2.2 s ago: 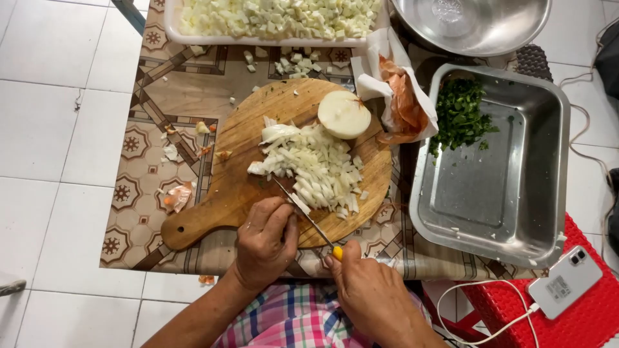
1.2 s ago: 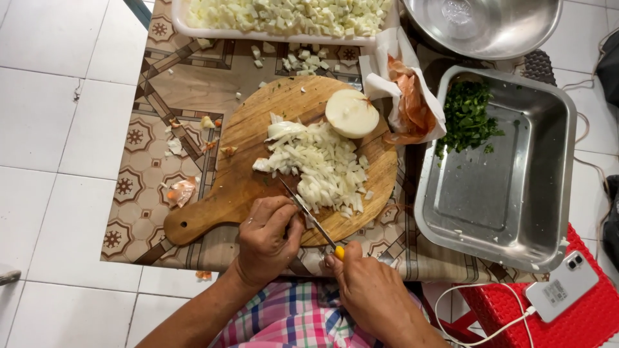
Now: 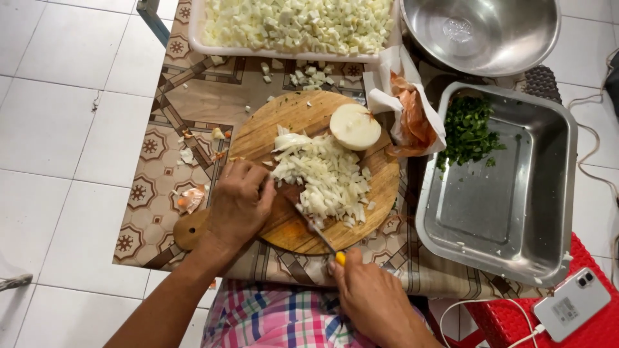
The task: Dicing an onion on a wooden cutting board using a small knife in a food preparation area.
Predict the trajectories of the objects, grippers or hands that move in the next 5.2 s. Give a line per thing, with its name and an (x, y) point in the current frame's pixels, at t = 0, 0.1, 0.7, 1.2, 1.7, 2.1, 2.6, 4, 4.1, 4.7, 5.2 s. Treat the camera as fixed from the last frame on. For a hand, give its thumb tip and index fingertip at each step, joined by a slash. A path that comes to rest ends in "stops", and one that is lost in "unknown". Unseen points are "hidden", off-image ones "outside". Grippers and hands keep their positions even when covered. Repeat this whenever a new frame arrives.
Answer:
small knife with yellow handle: (320, 233) (323, 227) (316, 236) (309, 231) (312, 236) (319, 231) (315, 226) (328, 230) (329, 230) (309, 208) (335, 211)
small onion chunk: (274, 175) (279, 197) (290, 210) hidden hidden hidden hidden hidden hidden hidden hidden
large onion slice: (291, 141) (291, 141) (291, 141) (291, 141) (291, 141) (291, 141) (290, 139) (283, 187) (283, 190) (279, 206) (293, 205)
left hand: (270, 181)/(268, 180) (279, 203)/(274, 205) (291, 217)/(291, 213) (288, 215)/(287, 213) (281, 213)/(282, 209) (261, 188)/(273, 190) (278, 147)/(281, 148) (287, 193)/(279, 176) (277, 187)/(277, 175) (271, 215)/(273, 190) (290, 218)/(290, 203)
right hand: (329, 267)/(343, 276) (333, 258)/(352, 268) (328, 272)/(344, 279) (320, 261)/(333, 272) (324, 270)/(337, 279) (329, 265)/(346, 274) (323, 256)/(342, 268) (339, 261)/(358, 273) (338, 262)/(357, 272) (325, 244)/(341, 258) (346, 252)/(356, 256)

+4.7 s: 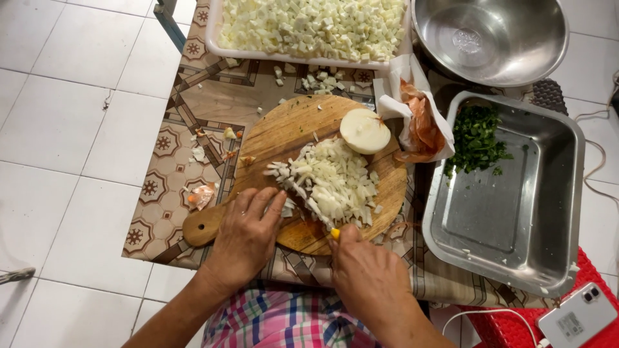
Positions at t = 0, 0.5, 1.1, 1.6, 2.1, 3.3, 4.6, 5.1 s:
small knife with yellow handle: (317, 210) (343, 214) (335, 239) (333, 236) (323, 227) (320, 231) (326, 240) (326, 239)
large onion slice: (287, 207) (302, 206) (309, 210) (308, 210) hidden hidden (305, 213) (302, 211)
left hand: (279, 216)/(282, 191) (298, 219)/(298, 205) (305, 215)/(307, 208) (304, 216)/(306, 212) (301, 215)/(302, 212) (300, 217)/(303, 215) stops
right hand: (332, 246)/(347, 261) (353, 255)/(361, 260) (341, 278)/(356, 286) (338, 273)/(355, 280) (330, 260)/(345, 269) (334, 263)/(342, 275) (335, 275)/(351, 283) (358, 279)/(356, 284)

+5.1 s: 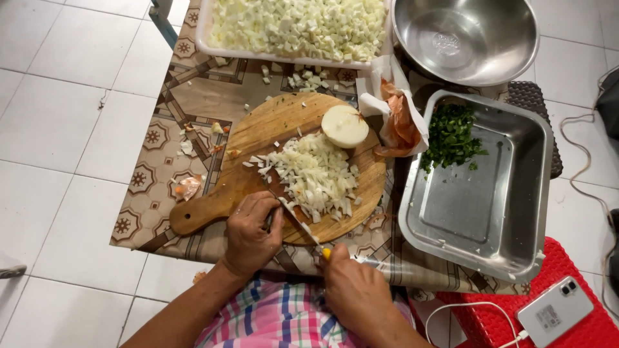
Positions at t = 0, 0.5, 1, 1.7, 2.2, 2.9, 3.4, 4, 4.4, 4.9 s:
small knife with yellow handle: (308, 230) (303, 230) (310, 223) (310, 232) (300, 234) (310, 233) (296, 231) (300, 238) (307, 224) (311, 218)
left hand: (277, 208)/(280, 203) (273, 209)/(276, 205) (276, 210)/(276, 203) (272, 214)/(275, 206) (275, 215)/(275, 208) (271, 215)/(274, 209) (272, 212)/(274, 208) (263, 218)/(260, 217) (271, 214)/(267, 217) (283, 168)/(287, 176)
right hand: (337, 268)/(335, 273) (315, 262)/(332, 269) (319, 257)/(333, 264) (322, 262)/(334, 272) (308, 268)/(326, 271) (317, 267)/(330, 272) (301, 260)/(317, 270) (305, 273)/(323, 277) (315, 256)/(331, 263) (321, 245)/(336, 249)

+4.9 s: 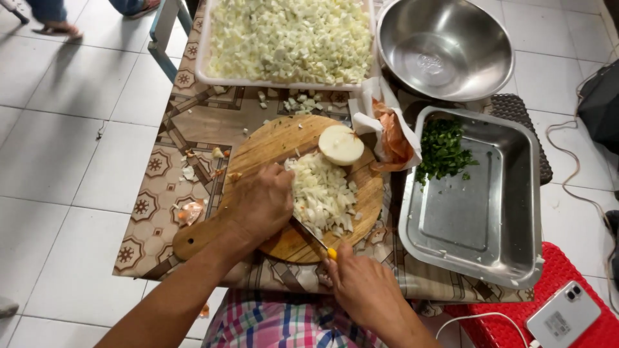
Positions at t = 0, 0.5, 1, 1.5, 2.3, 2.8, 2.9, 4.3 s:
small knife with yellow handle: (312, 235) (332, 239) (334, 227) (392, 214) (402, 189) (400, 162) (399, 164) (332, 226)
peeled onion half: (340, 145) (340, 145) (340, 145) (340, 145) (356, 179) (358, 198) (357, 199) (304, 201)
left hand: (283, 187)/(287, 195) (377, 165)/(359, 114) (348, 247)/(350, 221) (351, 165)/(329, 127) (355, 209)/(359, 135) (355, 233)/(336, 174) (335, 208)/(320, 165) (324, 231)/(304, 168)
right hand: (324, 262)/(339, 264) (342, 260)/(357, 259) (346, 255)/(359, 248) (408, 256)/(425, 274) (385, 228)/(393, 229) (369, 199)/(365, 193) (368, 200)/(363, 196) (345, 255)/(354, 259)

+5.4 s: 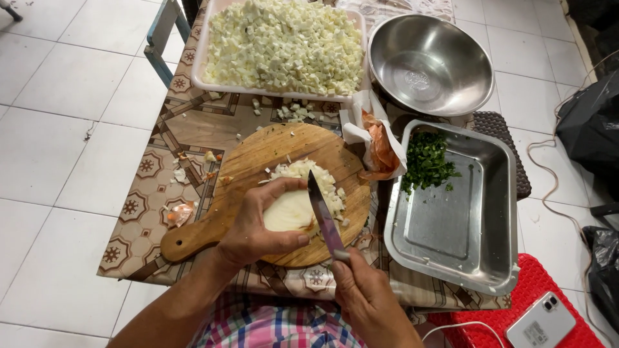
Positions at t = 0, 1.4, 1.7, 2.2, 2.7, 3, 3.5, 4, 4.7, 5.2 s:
small knife with yellow handle: (332, 235) (334, 185) (335, 168) (335, 173) (360, 185) (362, 189) (369, 213) (281, 224) (265, 248) (266, 251)
peeled onion half: (289, 212) (283, 196) (281, 184) (304, 189) (323, 212) (329, 205) (341, 225) (270, 238) (237, 232) (238, 231)
left hand: (308, 239)/(312, 189) (295, 215)/(294, 172) (303, 204)/(295, 161) (316, 216)/(321, 156) (325, 194)/(343, 183) (326, 221)/(327, 199) (327, 231)/(321, 237) (253, 241)/(251, 248) (233, 238)/(234, 244) (238, 238)/(238, 243)
right hand: (334, 265)/(325, 278) (324, 209)/(329, 218) (317, 193)/(324, 198) (317, 218)/(316, 165) (315, 236)/(320, 172) (318, 228)/(328, 178) (319, 254)/(340, 207) (263, 265)/(266, 228) (268, 274)/(282, 283) (268, 274)/(281, 287)

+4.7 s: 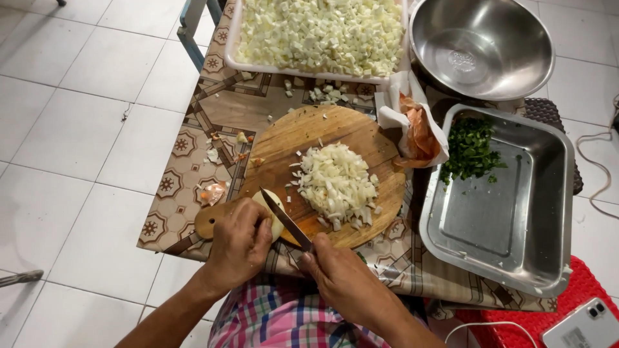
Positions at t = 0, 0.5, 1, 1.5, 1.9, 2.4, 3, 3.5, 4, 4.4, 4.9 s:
small knife with yellow handle: (296, 231) (297, 234) (286, 226) (279, 223) (277, 218) (283, 234) (287, 210) (306, 230) (304, 246) (295, 235) (317, 219)
peeled onion half: (268, 214) (269, 213) (269, 213) (267, 215) (267, 214) (273, 218) (268, 217) (280, 214) (280, 216) (287, 227) (294, 210)
left hand: (264, 219)/(265, 225) (269, 219)/(269, 224) (266, 221)/(267, 225) (265, 225)/(266, 229) (266, 222)/(267, 227) (256, 217)/(256, 224) (246, 186)/(240, 177) (292, 239)/(268, 181) (295, 247)/(273, 186) (305, 256)/(285, 201) (296, 236)/(296, 178)
right hand: (299, 256)/(312, 267) (298, 257)/(311, 270) (285, 250)/(299, 262) (277, 246)/(290, 255) (280, 239)/(289, 246) (281, 258)/(289, 267) (287, 233)/(290, 242) (314, 252)/(328, 266) (318, 269)/(337, 283) (308, 257)/(324, 269) (327, 234)/(326, 268)

